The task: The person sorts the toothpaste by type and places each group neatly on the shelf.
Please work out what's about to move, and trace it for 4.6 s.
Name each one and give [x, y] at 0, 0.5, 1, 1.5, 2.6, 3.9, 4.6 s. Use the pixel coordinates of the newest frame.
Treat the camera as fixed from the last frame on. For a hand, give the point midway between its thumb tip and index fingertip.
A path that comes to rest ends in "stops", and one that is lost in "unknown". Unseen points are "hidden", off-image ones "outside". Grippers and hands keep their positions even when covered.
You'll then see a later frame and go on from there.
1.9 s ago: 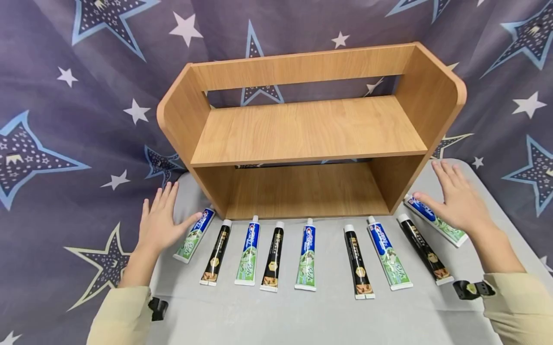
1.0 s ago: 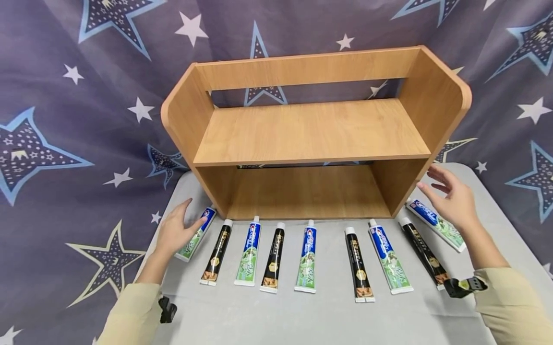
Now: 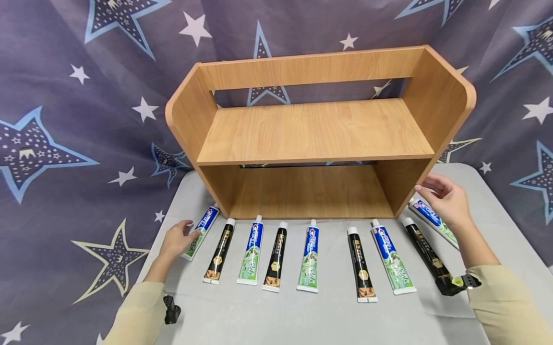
left hand: [191, 226] [194, 226] [195, 226] [195, 226] [198, 227] [196, 231] [202, 234]

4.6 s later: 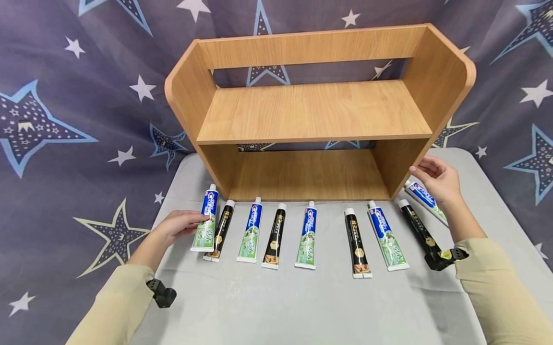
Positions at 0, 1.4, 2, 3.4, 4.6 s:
blue and green toothpaste tube: [206, 220] [221, 204] [232, 193] [246, 119] [243, 113]
left hand: [202, 216] [216, 201] [227, 188] [240, 115] [229, 106]

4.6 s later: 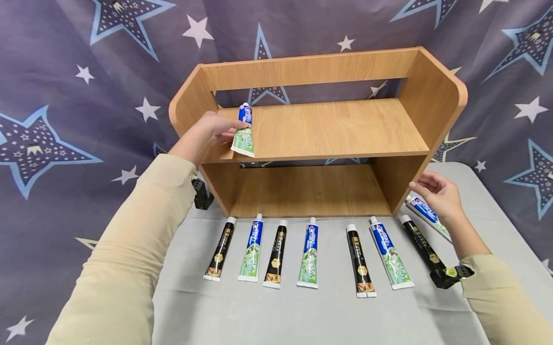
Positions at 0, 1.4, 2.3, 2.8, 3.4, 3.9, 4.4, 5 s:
left hand: [231, 124] [233, 126] [225, 129] [217, 150] [211, 194] [209, 210] [214, 231] [218, 243]

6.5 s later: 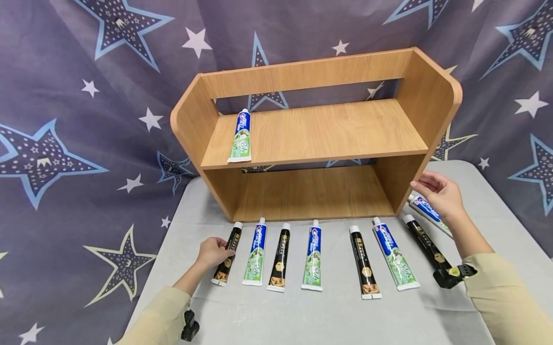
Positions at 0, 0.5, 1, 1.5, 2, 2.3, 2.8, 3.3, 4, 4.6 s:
black and gold toothpaste tube: [228, 255] [230, 252] [236, 244] [243, 233] [251, 220] [254, 211] [257, 201] [260, 194] stops
left hand: [225, 251] [225, 246] [233, 239] [240, 228] [246, 216] [250, 209] [253, 200] [250, 189] [254, 193] [251, 194]

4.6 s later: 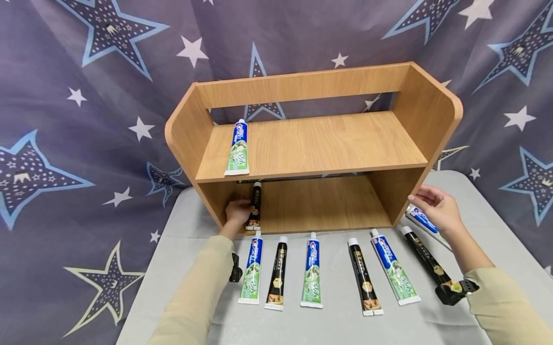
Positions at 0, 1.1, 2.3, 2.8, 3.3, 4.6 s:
black and gold toothpaste tube: [255, 206] [255, 218] stops
blue and green toothpaste tube: [252, 269] [252, 269] [252, 270] [251, 270] [250, 271] [259, 259]
left hand: [246, 205] [242, 234] [247, 262] [248, 261] [247, 260] [253, 249]

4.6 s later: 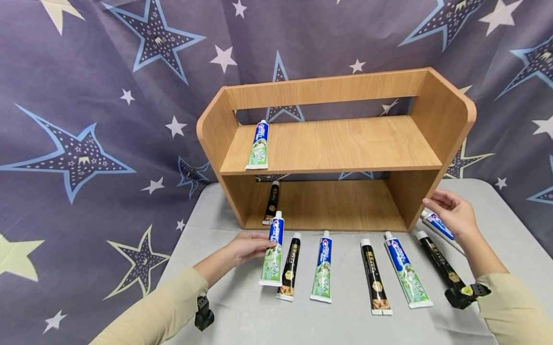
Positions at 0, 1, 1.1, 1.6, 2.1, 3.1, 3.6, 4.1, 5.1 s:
blue and green toothpaste tube: [274, 250] [283, 238] [283, 235] [286, 231] [290, 219] [298, 163] [297, 144] stops
left hand: [269, 241] [278, 227] [278, 224] [281, 219] [284, 206] [291, 153] [281, 134] [284, 132] [286, 136]

